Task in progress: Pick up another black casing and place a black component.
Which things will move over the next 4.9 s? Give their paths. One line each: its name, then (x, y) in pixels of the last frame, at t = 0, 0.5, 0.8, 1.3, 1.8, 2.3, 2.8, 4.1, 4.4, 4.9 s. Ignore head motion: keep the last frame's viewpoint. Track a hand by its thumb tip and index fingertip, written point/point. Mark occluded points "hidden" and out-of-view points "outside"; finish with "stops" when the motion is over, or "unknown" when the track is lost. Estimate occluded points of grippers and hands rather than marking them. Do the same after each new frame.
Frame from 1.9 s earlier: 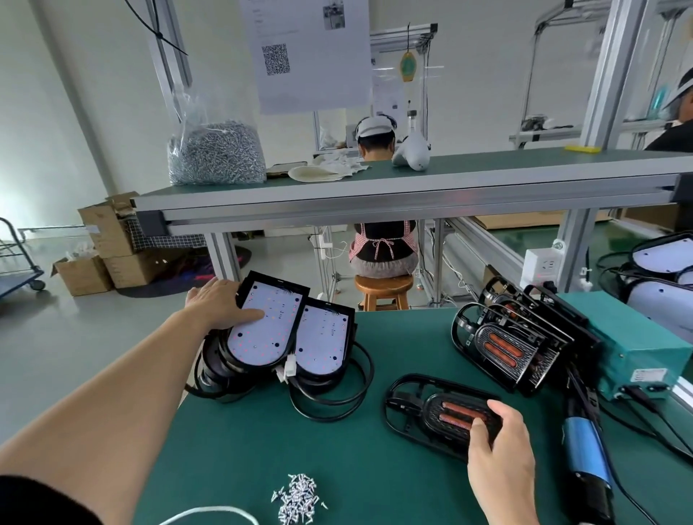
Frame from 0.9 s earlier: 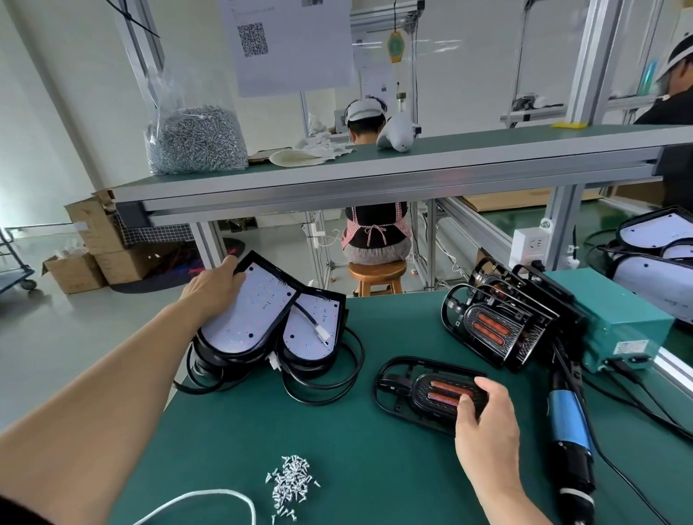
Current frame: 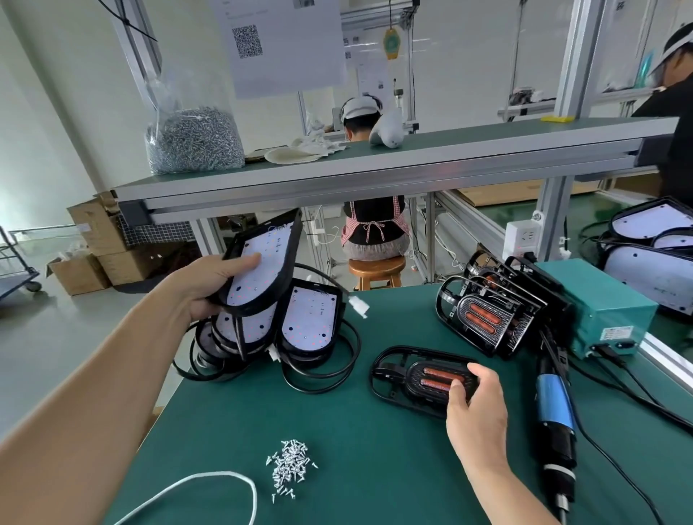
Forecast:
black casing with white LED panel: (261, 265) (360, 357) (401, 420) (416, 440) (429, 452) (429, 453) (427, 453) (434, 458) stops
black frame component with orange strips: (430, 382) (448, 383) (491, 360) (444, 382) (431, 411) (425, 428) (427, 432) (429, 437) stops
left hand: (262, 258)/(268, 270) (349, 364)/(352, 333) (384, 424)/(382, 389) (408, 433)/(396, 413) (376, 400)/(388, 424) (401, 410)/(384, 441) (408, 418)/(398, 431) (308, 461)/(317, 456) (310, 456)/(316, 460) (305, 474)/(315, 478)
right hand: (458, 381)/(470, 364) (470, 379)/(487, 361) (518, 336)/(523, 317) (449, 313)/(447, 317) (429, 344)/(427, 351) (418, 362)/(426, 371) (446, 412)/(458, 383) (447, 423)/(449, 386) stops

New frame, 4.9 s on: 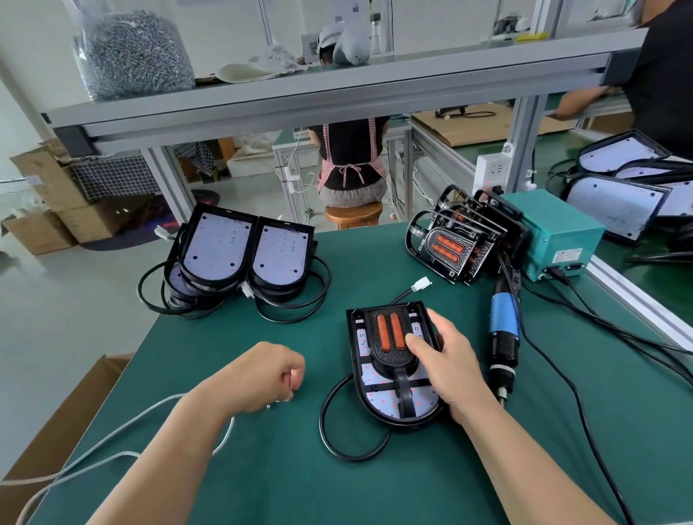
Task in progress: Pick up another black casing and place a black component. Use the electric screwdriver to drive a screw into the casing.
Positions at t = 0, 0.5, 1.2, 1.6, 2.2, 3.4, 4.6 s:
black casing with white LED panel: (395, 366) (395, 366) (394, 365) (394, 367) (409, 351) stops
blue and black electric screwdriver: (504, 320) (504, 320) (504, 320) (504, 320) (499, 313) (502, 315) (490, 286)
left hand: (280, 387)/(289, 390) (290, 362)/(310, 367) (290, 368)/(295, 368) (344, 334)/(350, 333) (395, 337)/(402, 339) stops
right hand: (410, 336)/(416, 307) (409, 336)/(417, 308) (407, 337)/(416, 307) (408, 339)/(415, 311) (471, 298)/(489, 285) (483, 322)/(515, 309) (485, 247)/(465, 244)

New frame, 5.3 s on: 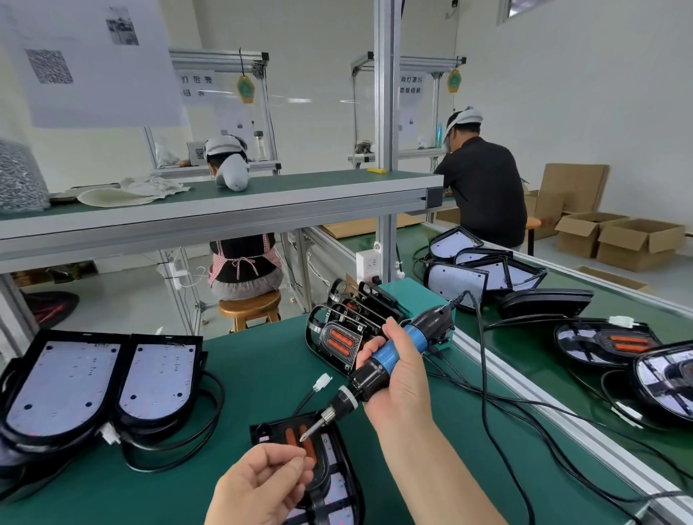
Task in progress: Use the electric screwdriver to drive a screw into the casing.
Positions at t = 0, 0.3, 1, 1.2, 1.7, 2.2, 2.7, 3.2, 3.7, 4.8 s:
blue and black electric screwdriver: (390, 357) (388, 359) (386, 368) (385, 371) (387, 375) (386, 366) (400, 363) (394, 366) (403, 355) (351, 319)
small silver screw: hidden (294, 452) (290, 454) (292, 455) (296, 452) (292, 452) (308, 438) (305, 445) (314, 435) (324, 421)
left hand: (301, 470)/(306, 465) (292, 463)/(294, 460) (293, 466)/(297, 462) (293, 465)/(296, 462) (293, 466)/(302, 445) (306, 463)/(297, 430) (320, 460)/(277, 418) (302, 446)/(308, 463) (301, 438)/(265, 422) (308, 450)/(255, 410)
right hand: (377, 319)/(383, 328) (369, 325)/(379, 332) (368, 333)/(379, 341) (370, 338)/(380, 342) (374, 339)/(382, 350) (374, 331)/(382, 338) (386, 326)/(394, 336) (379, 331)/(388, 341) (389, 318)/(400, 326) (324, 308)/(339, 309)

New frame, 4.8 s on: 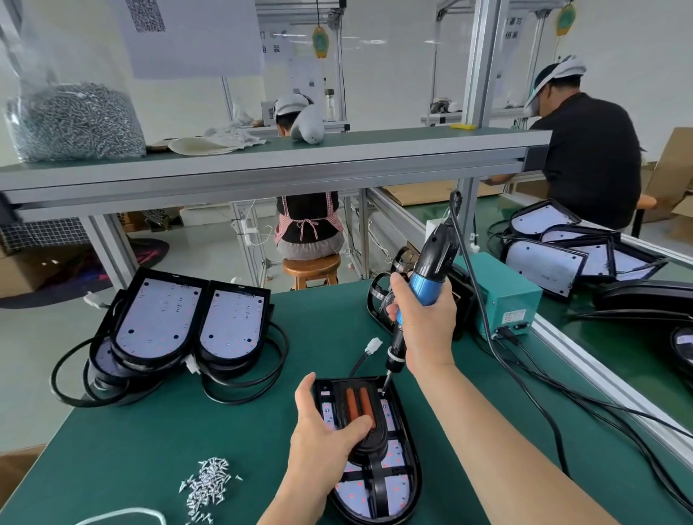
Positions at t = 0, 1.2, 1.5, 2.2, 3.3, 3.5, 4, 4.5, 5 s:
blue and black electric screwdriver: (422, 290) (392, 293) (427, 283) (480, 390) (469, 398) (468, 398) (480, 399) (480, 376) (482, 379)
small silver screw: hidden hidden hidden hidden hidden hidden (330, 444) (372, 448) (373, 449)
left hand: (366, 414)/(317, 366) (366, 415)/(314, 364) (367, 416)/(313, 366) (368, 415)/(312, 368) (233, 466)/(242, 468) (232, 449)/(243, 453) (326, 445)/(326, 438) (367, 461)/(366, 449) (370, 458)/(371, 455)
right hand: (394, 275)/(410, 278) (363, 291)/(371, 284) (397, 263)/(405, 256) (489, 344)/(474, 355) (474, 355)/(455, 365) (473, 355)/(454, 364) (483, 353)/(472, 367) (478, 326)/(477, 342) (477, 331)/(478, 343)

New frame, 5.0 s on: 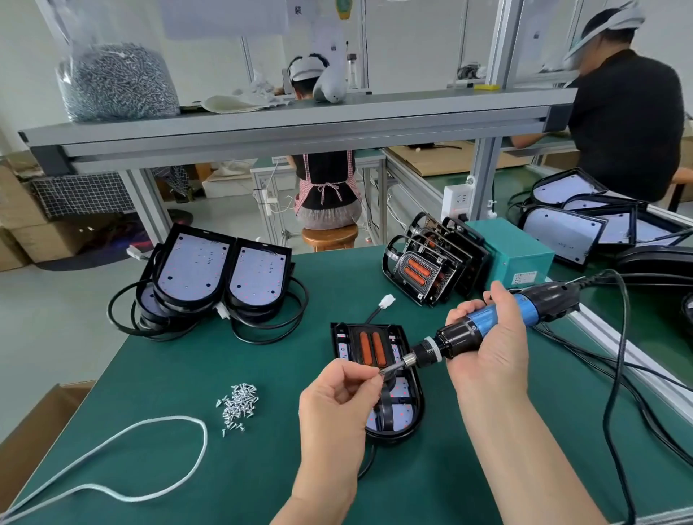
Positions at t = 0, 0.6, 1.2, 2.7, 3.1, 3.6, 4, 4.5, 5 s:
blue and black electric screwdriver: (485, 323) (494, 315) (463, 290) (443, 295) (462, 286) (479, 343) (476, 345) (482, 348) (455, 325)
small silver screw: (382, 372) (388, 375) (409, 390) hidden hidden hidden hidden hidden hidden
left hand: (379, 381)/(379, 375) (360, 362)/(330, 325) (384, 359)/(345, 359) (385, 358)/(345, 359) (386, 358)/(346, 359) (379, 356)/(337, 357) (232, 412)/(247, 409) (261, 406)/(251, 416) (366, 393)/(359, 385)
right hand: (483, 279)/(484, 291) (483, 279)/(492, 289) (434, 270)/(450, 275) (410, 285)/(416, 273) (432, 265)/(443, 264) (484, 309)/(472, 316) (476, 312)/(466, 317) (484, 314)/(473, 320) (443, 285)/(448, 298)

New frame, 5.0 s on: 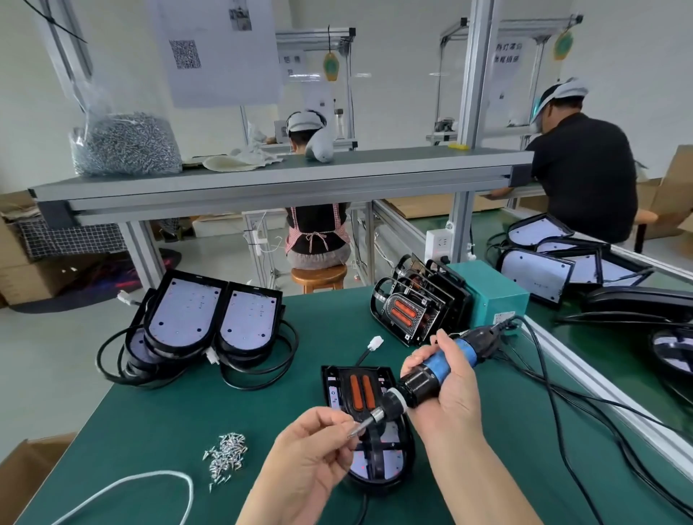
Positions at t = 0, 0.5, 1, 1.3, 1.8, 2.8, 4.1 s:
blue and black electric screwdriver: (440, 367) (440, 370) (440, 379) (438, 380) (433, 383) (443, 359) (389, 329)
small silver screw: (352, 433) (348, 437) (344, 445) (342, 442) (347, 443) (349, 412) hidden
left hand: (357, 438)/(349, 430) (351, 451)/(344, 448) (346, 456)/(342, 456) (342, 454)/(343, 454) (351, 455)/(352, 445) (369, 467)/(326, 404) (391, 445)/(330, 397)
right hand: (427, 328)/(432, 340) (425, 330)/(433, 341) (424, 340)/(434, 351) (419, 346)/(432, 354) (415, 353)/(427, 359) (427, 329)/(438, 336) (356, 320)/(373, 313)

